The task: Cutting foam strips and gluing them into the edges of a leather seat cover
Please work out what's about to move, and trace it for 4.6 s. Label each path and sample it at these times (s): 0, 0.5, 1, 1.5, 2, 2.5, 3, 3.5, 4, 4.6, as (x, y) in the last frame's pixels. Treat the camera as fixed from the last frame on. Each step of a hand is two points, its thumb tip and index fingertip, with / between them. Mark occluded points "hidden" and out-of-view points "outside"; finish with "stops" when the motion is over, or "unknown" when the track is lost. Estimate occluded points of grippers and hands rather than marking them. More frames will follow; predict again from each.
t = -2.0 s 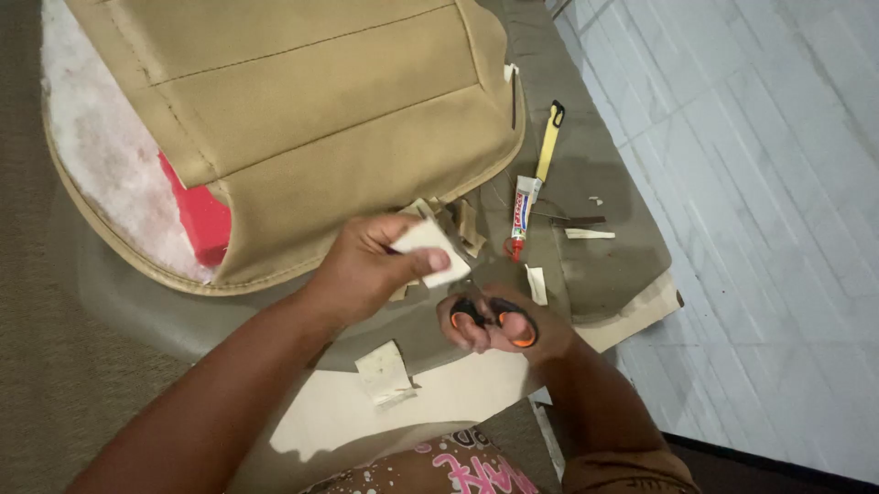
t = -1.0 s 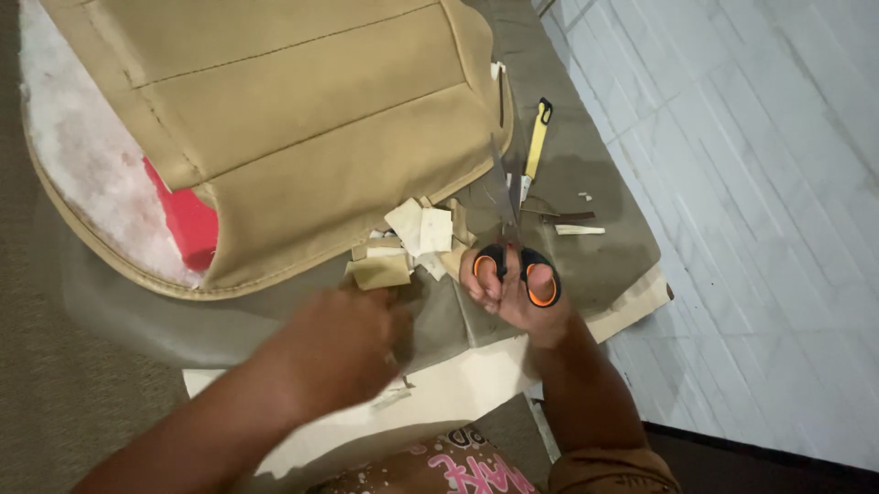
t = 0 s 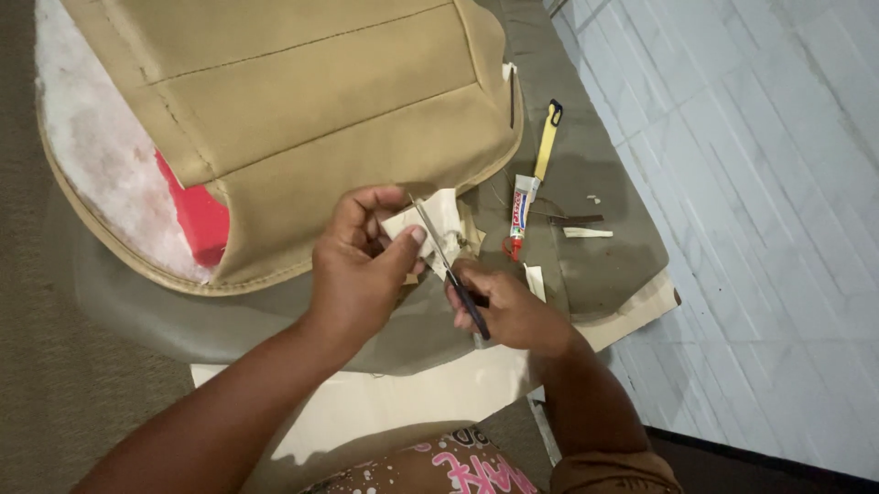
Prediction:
black and orange scissors: (452, 277) (456, 285) (469, 291) (471, 286) (515, 249) (518, 247) (517, 249) (517, 250) (522, 245) (505, 258)
small foam-backed leather piece: (415, 226) (415, 244) (432, 249) (440, 267) (435, 292) (435, 292) hidden hidden hidden hidden
crumpled foam-backed leather piece: hidden hidden hidden hidden hidden (407, 235) (403, 299) (399, 355) stops
left hand: (415, 231)/(398, 200) (425, 242)/(435, 181) (440, 251)/(442, 205) (447, 269)/(450, 206) (408, 280)/(401, 255) (416, 243)/(418, 235) (422, 295)/(417, 291) (421, 272)/(408, 267) (405, 269)/(413, 252) (392, 202)/(401, 189)
right hand: (446, 325)/(455, 313) (472, 321)/(464, 332) (512, 320)/(478, 339) (496, 315)/(487, 339) (549, 289)/(500, 304) (551, 286)/(502, 299) (550, 290)/(502, 301) (543, 292)/(495, 302) (559, 286)/(503, 299) (517, 300)/(500, 299)

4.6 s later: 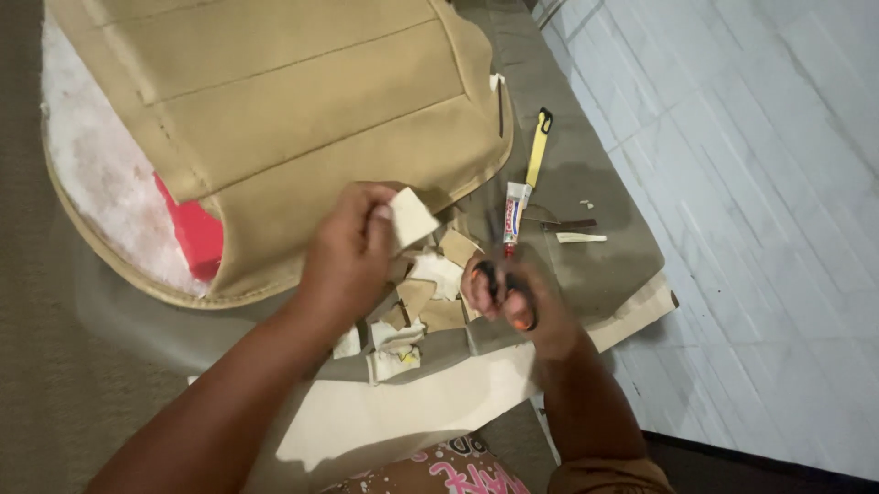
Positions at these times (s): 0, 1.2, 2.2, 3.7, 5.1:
black and orange scissors: (497, 263) (452, 285) (455, 287) (558, 200) (532, 197)
small foam-backed leather piece: (411, 218) (429, 260) (433, 276) hidden hidden
left hand: (383, 211)/(393, 198) (438, 263)/(437, 232) (441, 283)/(429, 281) (398, 312)/(385, 272) (409, 289)/(402, 269)
right hand: (509, 304)/(494, 304) (519, 332)/(479, 357) (515, 333)/(483, 353) (558, 223)/(584, 223) (446, 269)/(455, 221)

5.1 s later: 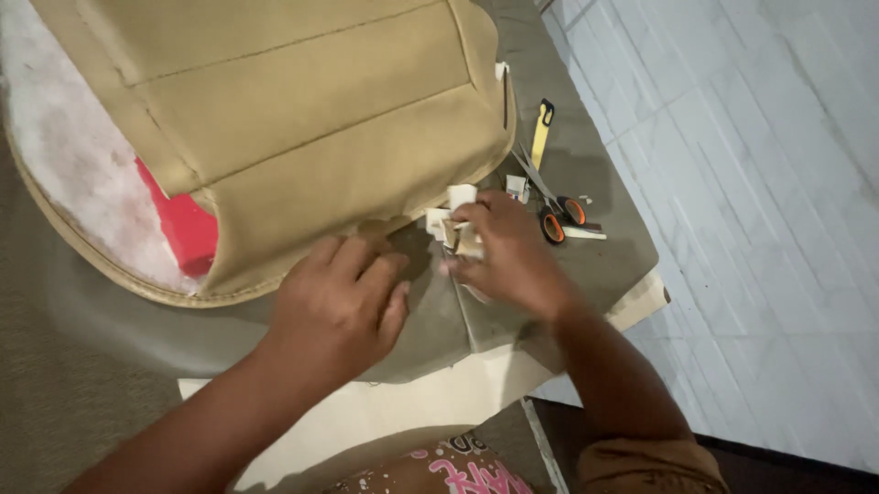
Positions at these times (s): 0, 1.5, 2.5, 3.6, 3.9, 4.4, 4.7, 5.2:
tan leather seat cover: (269, 129) (302, 138) (312, 159) (321, 151) (321, 151) (309, 146) (307, 154) (303, 159)
yellow utility knife: (540, 137) (540, 137) (540, 137) (654, 67) (558, 155) (569, 187) stops
left hand: (409, 285)/(400, 265) (178, 91)/(122, 20) (177, 138)/(161, 55) (411, 223)/(425, 186) (414, 282)/(429, 217) (363, 252)/(344, 162) (342, 259)/(354, 176) (349, 262)/(347, 185)
right hand: (441, 262)/(452, 213) (406, 285)/(407, 279) (430, 240)/(439, 229) (632, 87)/(652, 90) (572, 170)/(570, 166) (374, 237)/(376, 152) (409, 210)/(393, 157) (373, 253)/(372, 253)

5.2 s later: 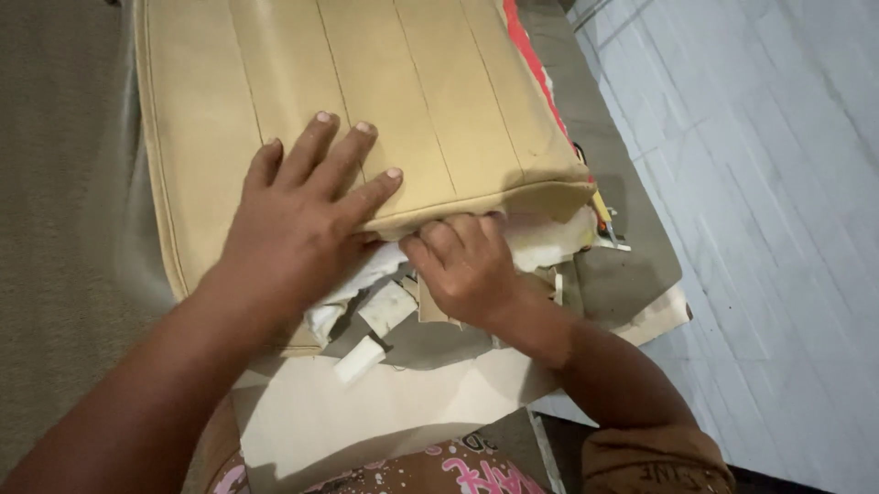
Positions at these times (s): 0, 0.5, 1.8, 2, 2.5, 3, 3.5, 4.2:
tan leather seat cover: (357, 144) (354, 127) (352, 132) (352, 129) (366, 128) (362, 130) stops
left hand: (385, 247)/(391, 173) (404, 225)/(401, 186) (429, 236)/(431, 136) (430, 238)/(428, 141) (421, 215)/(426, 147) (395, 230)/(361, 138) (430, 210)/(372, 76) (443, 139)/(383, 44)
right hand: (411, 238)/(409, 238) (407, 231)/(413, 168) (528, 196)/(528, 130) (528, 191)/(522, 141) (478, 172)/(447, 150) (378, 233)/(380, 145) (405, 164)/(411, 85) (407, 102)/(452, 28)

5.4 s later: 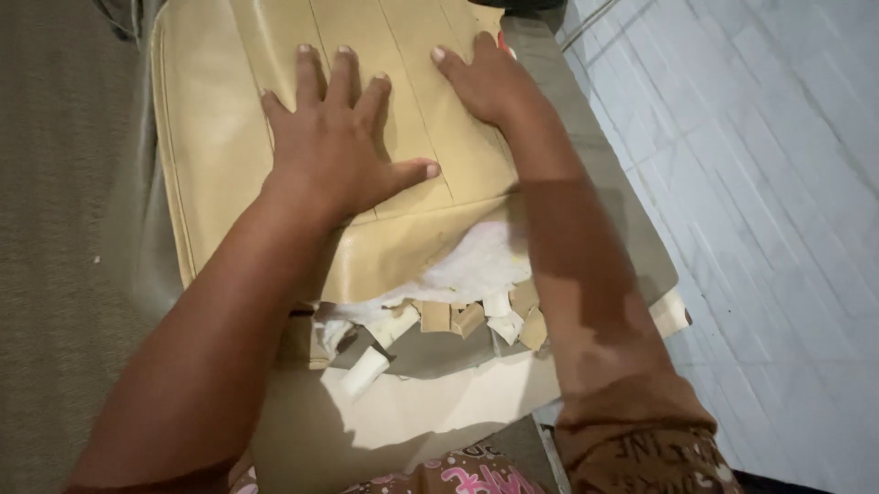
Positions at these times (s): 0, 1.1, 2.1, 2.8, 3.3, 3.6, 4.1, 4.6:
tan leather seat cover: (357, 158) (363, 151) (368, 141) (364, 144) stops
left hand: (438, 169)/(379, 80) (333, 75)/(309, 35) (336, 82)/(303, 37) (386, 259)/(393, 185) (420, 206)/(444, 185) (472, 266)/(431, 185) (488, 245)/(475, 164) (488, 247)/(476, 169)
right hand: (439, 48)/(472, 43) (441, 68)/(460, 38) (416, 236)/(409, 166) (477, 191)/(468, 158) (482, 200)/(470, 160) (512, 194)/(505, 130) (509, 140)/(512, 149) (474, 81)/(493, 107)

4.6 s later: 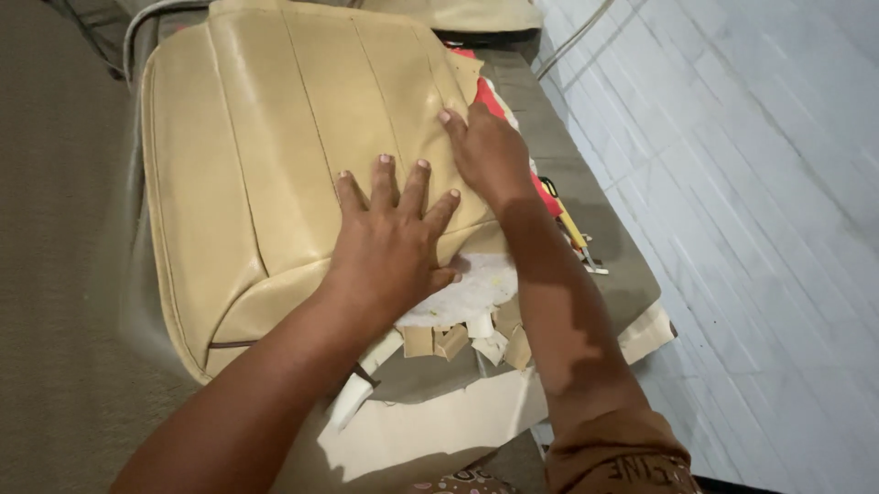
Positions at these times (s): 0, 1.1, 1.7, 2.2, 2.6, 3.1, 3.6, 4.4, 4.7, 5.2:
tan leather seat cover: (336, 172) (331, 173) (332, 171) (334, 172) (337, 179) (330, 176) (325, 174) (309, 202) (303, 197) (408, 142)
left hand: (464, 269)/(449, 194) (463, 272)/(451, 195) (376, 175)/(345, 120) (383, 306)/(417, 245) (389, 305)/(406, 250) (372, 266)/(403, 244) (452, 386)/(445, 331) (291, 286)/(349, 282) (292, 270)/(350, 260) (251, 64)/(289, 71)
right hand: (444, 111)/(466, 134) (399, 70)/(438, 67) (424, 146)/(441, 107) (386, 330)/(394, 306) (392, 281)/(398, 286) (469, 243)/(467, 237) (454, 224)/(458, 208) (468, 94)/(479, 80) (469, 104)/(480, 100) (573, 145)/(587, 147)

